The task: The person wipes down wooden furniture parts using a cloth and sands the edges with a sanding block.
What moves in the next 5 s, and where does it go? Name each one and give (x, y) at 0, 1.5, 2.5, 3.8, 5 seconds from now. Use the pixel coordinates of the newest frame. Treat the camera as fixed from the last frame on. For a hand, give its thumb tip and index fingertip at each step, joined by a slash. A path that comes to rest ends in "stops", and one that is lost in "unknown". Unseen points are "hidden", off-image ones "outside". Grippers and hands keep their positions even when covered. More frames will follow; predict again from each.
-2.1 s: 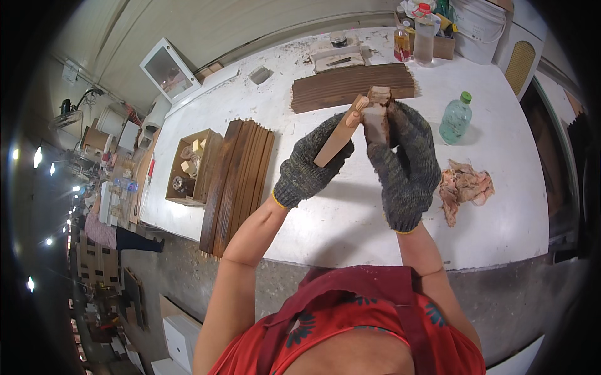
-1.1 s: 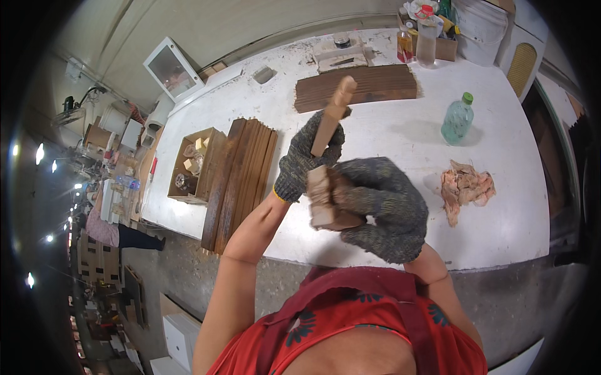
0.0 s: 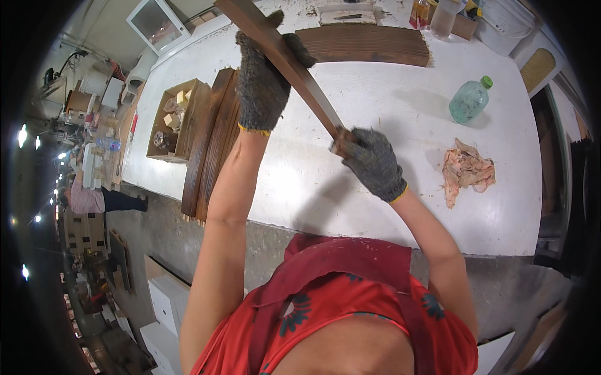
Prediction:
dark brown wooden slat with dowels: (291, 67) (339, 76) (358, 129) (364, 143) (348, 139)
worn brown sanding block: (342, 142) (369, 140) (401, 199) (368, 207) (360, 194)
left hand: (246, 40)/(285, 20) (303, 26)/(302, 15) (363, 122)/(367, 124) (365, 135)/(371, 137) (349, 129)/(355, 130)
right hand: (346, 163)/(341, 146) (372, 152)/(368, 139) (406, 208)/(401, 194) (370, 227)/(363, 211) (361, 219)/(366, 198)

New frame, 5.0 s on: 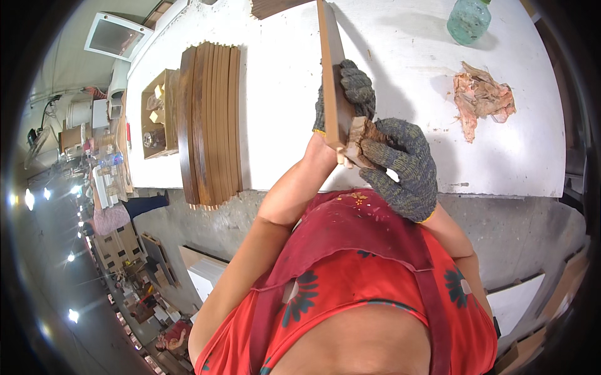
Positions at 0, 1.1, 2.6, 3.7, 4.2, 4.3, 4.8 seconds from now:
dark brown wooden slat with dowels: (333, 80) (350, 82) (339, 106) (315, 99) (314, 122) (315, 119) (319, 115)
worn brown sanding block: (358, 142) (410, 138) (347, 93) (290, 161) (314, 89) (328, 50) (383, 42)
left hand: (333, 69)/(339, 68) (342, 70)/(360, 72) (328, 120)/(337, 117) (287, 121)/(326, 124) (287, 135)/(318, 136) (287, 135)/(318, 136) (305, 153)/(312, 141)
right hand: (365, 171)/(365, 147) (409, 163)/(416, 135) (357, 109)/(344, 96) (307, 174)/(288, 162) (320, 99)/(305, 90) (329, 58)/(322, 51) (386, 47)/(384, 37)

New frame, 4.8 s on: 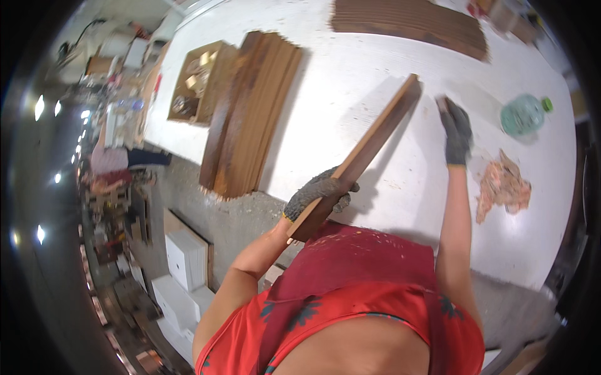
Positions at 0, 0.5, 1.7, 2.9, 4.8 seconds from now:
dark brown wooden slat with dowels: (364, 155) (225, 119) (247, 96) (231, 110) (231, 110)
dark brown wooden slat with dowels: hidden hidden hidden (387, 71) (406, 75)
worn brown sanding block: (442, 105) (442, 136) (489, 109) (459, 134) (468, 133)
left hand: (338, 185)/(346, 174) (241, 163)/(225, 139) (245, 139)/(226, 119) (414, 102)/(435, 89) (412, 101)/(407, 54)
right hand: (443, 111)/(445, 100) (441, 145)/(446, 131) (490, 114)/(486, 102) (473, 148)/(466, 126) (431, 175)/(493, 137)

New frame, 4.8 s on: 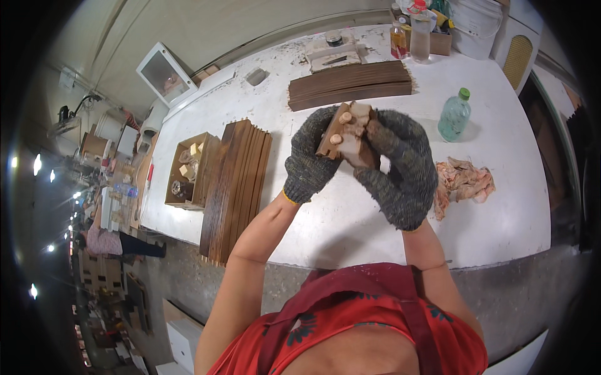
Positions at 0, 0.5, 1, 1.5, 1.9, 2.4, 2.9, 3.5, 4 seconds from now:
dark brown wooden slat with dowels: (336, 129) (334, 125) (320, 128) (313, 136) (313, 125) (313, 123) (292, 119) (265, 109) (294, 159)
worn brown sanding block: (357, 139) (406, 147) (347, 127) (311, 175) (328, 176) (313, 164) (380, 130) (262, 111) (214, 91)
left hand: (345, 146)/(333, 115) (346, 158)/(327, 109) (336, 143)/(327, 115) (325, 144)/(319, 119) (320, 131)/(318, 111) (318, 140)/(309, 116) (310, 140)/(292, 104) (261, 117)/(260, 91) (237, 113)/(241, 87)
right hand: (352, 176)/(365, 131) (407, 175)/(414, 130) (334, 159)/(358, 117) (314, 201)/(321, 163) (331, 208)/(344, 161) (316, 192)/(324, 147) (381, 158)/(392, 104) (274, 142)/(263, 104) (236, 126)/(215, 83)

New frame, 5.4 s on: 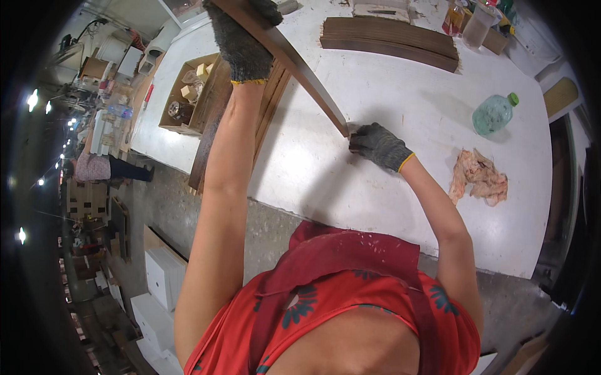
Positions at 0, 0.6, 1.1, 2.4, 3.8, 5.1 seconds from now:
dark brown wooden slat with dowels: (289, 58) (354, 31) (335, 44) (371, 126) (375, 135) (360, 127)
worn brown sanding block: (354, 137) (353, 89) (349, 27) (413, 187) (391, 204) (354, 183)
left hand: outside outside (297, 8)/outside (372, 128)/(376, 135) (371, 121)/(383, 127) (362, 141)/(374, 134)
right hand: (360, 150)/(355, 146) outside (357, 46)/(350, 21) (419, 191)/(414, 179) (392, 217)/(383, 202) (355, 204)/(355, 184)

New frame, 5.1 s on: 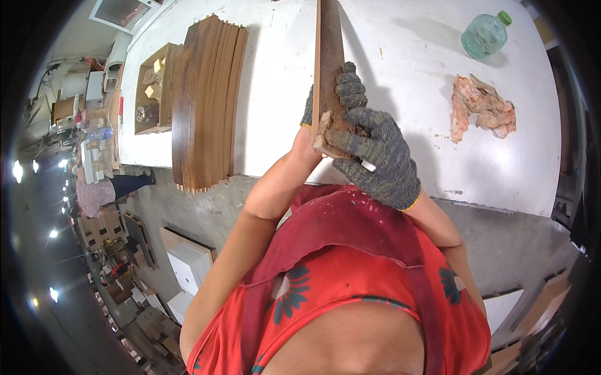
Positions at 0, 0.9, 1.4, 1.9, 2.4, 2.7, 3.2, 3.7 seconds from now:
dark brown wooden slat with dowels: (329, 70) (317, 85) (323, 92) (327, 92) (315, 112) (318, 113) (279, 101) (177, 100)
worn brown sanding block: (332, 137) (323, 157) (329, 159) (331, 161) (336, 95) (359, 29) (400, 68) (398, 71)
left hand: (334, 85)/(348, 74) (299, 92)/(329, 85) (309, 95)/(337, 82) (319, 97)/(341, 85) (289, 113)/(324, 114) (289, 127)/(322, 129) (272, 146)/(271, 124) (189, 133)/(171, 119)
right hand: (340, 160)/(331, 139) (335, 176)/(322, 158) (338, 178)/(325, 159) (343, 181)/(328, 163) (344, 110)/(329, 99) (355, 31)/(359, 27) (403, 77)/(403, 62) (401, 82)/(402, 66)

